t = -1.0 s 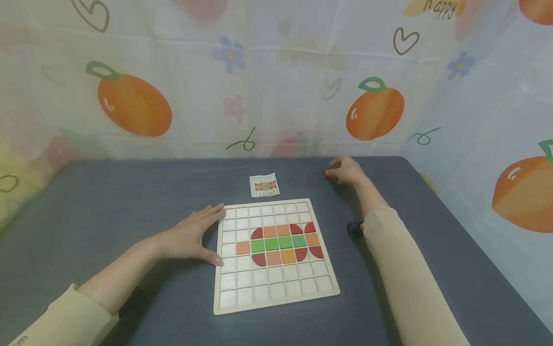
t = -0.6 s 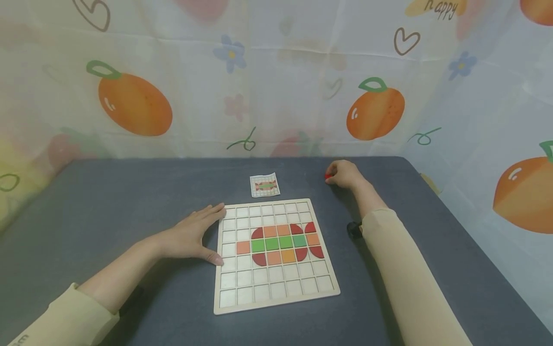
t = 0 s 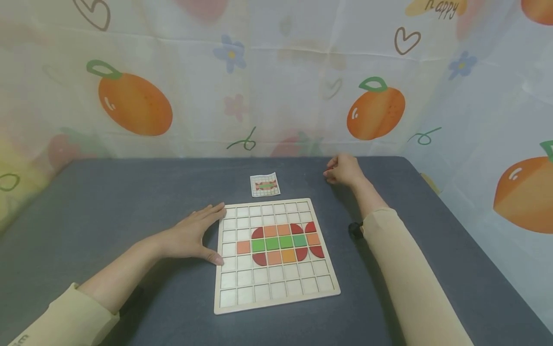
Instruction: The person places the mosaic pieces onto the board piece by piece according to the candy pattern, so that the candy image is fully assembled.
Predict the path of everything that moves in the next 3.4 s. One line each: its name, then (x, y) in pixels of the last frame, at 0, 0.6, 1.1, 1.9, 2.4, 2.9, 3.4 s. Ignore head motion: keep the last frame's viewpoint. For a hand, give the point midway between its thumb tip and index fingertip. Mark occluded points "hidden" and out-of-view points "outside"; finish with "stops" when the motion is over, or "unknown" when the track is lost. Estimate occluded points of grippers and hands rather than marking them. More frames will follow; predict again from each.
red quarter-circle mosaic piece: (327, 175) (289, 168) (250, 188) (242, 233) stops
right hand: (320, 171) (277, 172) (242, 193) (235, 229) (236, 231) (232, 223) (269, 195)

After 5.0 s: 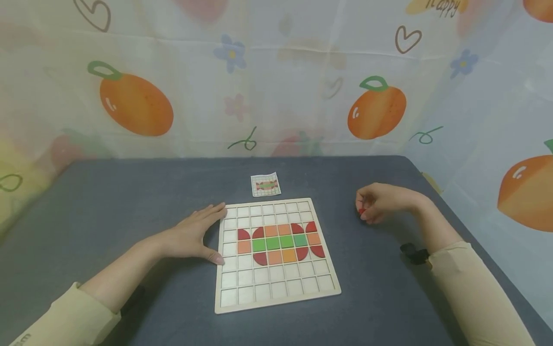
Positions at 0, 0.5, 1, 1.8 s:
red quarter-circle mosaic piece: (361, 211) (316, 206) (266, 209) (244, 260)
right hand: (357, 216) (307, 209) (258, 213) (242, 254)

